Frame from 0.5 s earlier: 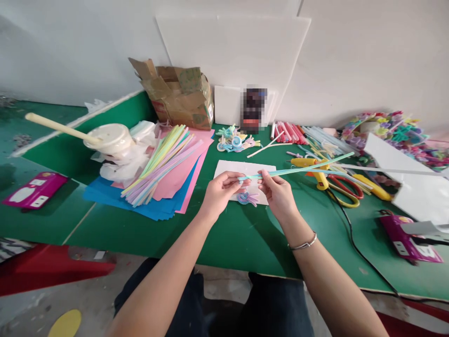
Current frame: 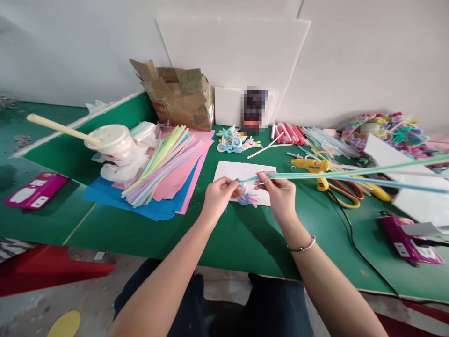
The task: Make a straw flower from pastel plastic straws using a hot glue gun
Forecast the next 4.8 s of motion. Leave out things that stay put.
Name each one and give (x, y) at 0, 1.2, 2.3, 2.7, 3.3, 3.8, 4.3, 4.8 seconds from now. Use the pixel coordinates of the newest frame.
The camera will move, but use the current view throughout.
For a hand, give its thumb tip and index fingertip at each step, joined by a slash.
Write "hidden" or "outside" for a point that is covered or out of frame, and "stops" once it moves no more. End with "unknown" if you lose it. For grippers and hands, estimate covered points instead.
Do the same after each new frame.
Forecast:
light green plastic straw: (347, 172) (306, 160) (284, 174) (266, 180) (239, 179) (238, 190) (246, 206) (250, 208)
light blue plastic straw: (344, 178) (303, 165) (240, 163) stops
left hand: (239, 180)/(238, 188) (248, 183)/(246, 186) (245, 177)/(242, 180) (227, 167)/(228, 174) (239, 176)/(236, 170) (239, 175)/(237, 177) (251, 185)/(244, 187) (245, 178)/(242, 181)
right hand: (259, 174)/(257, 176) (256, 174)/(253, 178) (253, 176)/(249, 182) (285, 162)/(271, 169) (237, 193)/(237, 211) (236, 199)/(243, 220) (248, 183)/(242, 201) (244, 186)/(240, 203)

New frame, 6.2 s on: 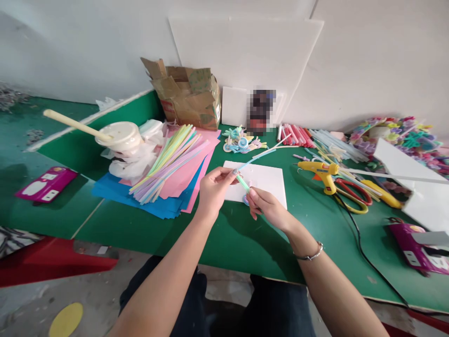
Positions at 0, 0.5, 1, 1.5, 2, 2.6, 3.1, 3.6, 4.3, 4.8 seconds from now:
light green plastic straw: (245, 185) (242, 184) (241, 185) (236, 182) (240, 181) (235, 177) (235, 176) (243, 181) stops
left hand: (239, 168)/(235, 174) (229, 162)/(224, 166) (226, 161)/(222, 166) (220, 158)/(217, 164) (223, 161)/(223, 165) (211, 157)/(213, 163) (210, 157)/(212, 163) (220, 158)/(220, 164) (225, 158)/(223, 163) (225, 157)/(222, 161)
right hand: (249, 188)/(251, 206) (250, 191)/(249, 205) (250, 196)/(252, 210) (251, 199)/(254, 212) (267, 133)/(274, 131) (247, 115)/(266, 109) (248, 114)/(265, 110) (249, 124)/(266, 119) (249, 197)/(242, 203) (252, 196)/(246, 206)

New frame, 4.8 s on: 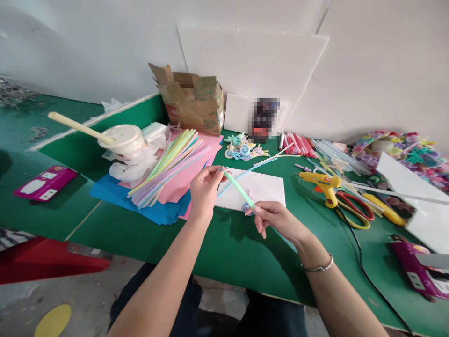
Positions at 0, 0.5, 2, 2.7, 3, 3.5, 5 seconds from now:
light green plastic straw: (241, 192) (242, 184) (244, 186) (260, 183) (263, 182) (263, 187) (245, 248)
left hand: (228, 166)/(224, 170) (240, 177)/(237, 177) (249, 183)/(244, 184) (241, 180)/(238, 181) (231, 187)/(237, 184) (220, 189)/(223, 191) (251, 213)/(248, 205)
right hand: (252, 207)/(246, 216) (253, 204)/(248, 213) (256, 209)/(252, 217) (277, 184)/(277, 190) (283, 182)/(283, 187) (282, 182)/(284, 188) (265, 201)/(265, 202)

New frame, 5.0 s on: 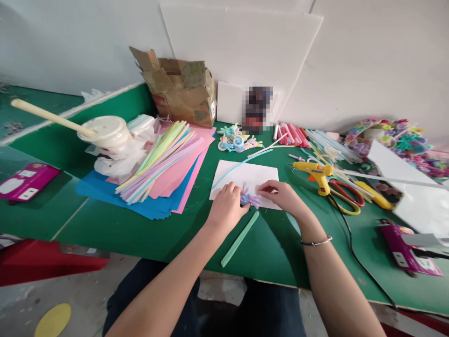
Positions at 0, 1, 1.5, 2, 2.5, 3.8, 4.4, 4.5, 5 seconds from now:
right hand: (259, 192)/(259, 193) (255, 197)/(248, 197) (256, 194)/(248, 195) stops

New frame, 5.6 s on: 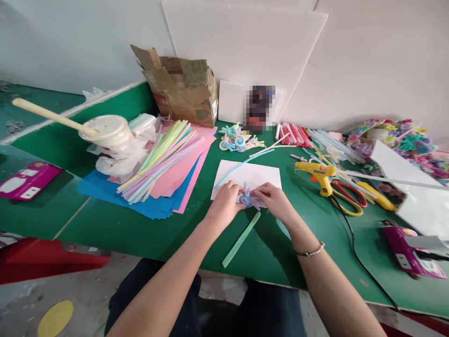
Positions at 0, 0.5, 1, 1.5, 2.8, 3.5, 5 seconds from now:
blue and purple straw flower: (247, 198) (247, 197) (247, 197) (247, 197) (251, 181) (256, 176) (248, 173)
left hand: (242, 206)/(244, 195) (242, 207)/(244, 195) (242, 207)/(244, 195) (242, 207)/(244, 195) (243, 188)/(244, 185) (247, 185)/(251, 183) (241, 180)/(241, 179)
right hand: (253, 191)/(247, 195) (253, 192)/(247, 194) (253, 191)/(247, 195) (254, 190)/(247, 194) (269, 178)/(261, 180) (257, 181)/(253, 190) (254, 183)/(252, 181)

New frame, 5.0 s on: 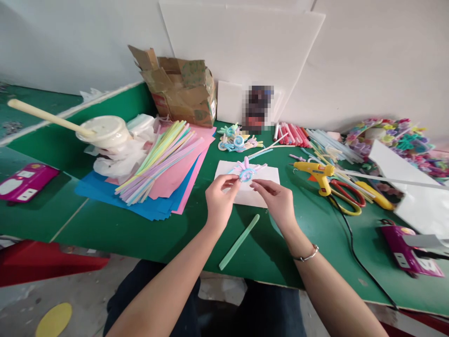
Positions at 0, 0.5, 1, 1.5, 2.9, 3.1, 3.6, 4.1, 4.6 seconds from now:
light green plastic straw: (239, 242) (239, 242) (239, 242) (239, 242) (248, 201) (239, 203) (257, 188) (263, 202) (257, 203)
light blue plastic straw: (237, 167) (237, 167) (237, 167) (237, 167) (237, 167) (237, 167) (237, 167) (245, 161) (280, 174)
blue and purple straw flower: (246, 173) (256, 173) (251, 177) (224, 142) (229, 142) stops
left hand: (239, 180)/(240, 180) (246, 183)/(250, 181) (245, 183)/(244, 180) (222, 148)/(220, 147) (244, 205)/(247, 208) (248, 193)/(249, 192) (258, 189)/(256, 193) (221, 180)/(223, 177) (239, 192)/(242, 195)
right hand: (253, 184)/(251, 182) (257, 181)/(250, 182) (252, 183)/(246, 184) (254, 180)/(245, 180) (273, 172)/(265, 176) (259, 180)/(253, 183) (274, 172)/(269, 177) (267, 176)/(265, 175) (274, 170)/(264, 171)

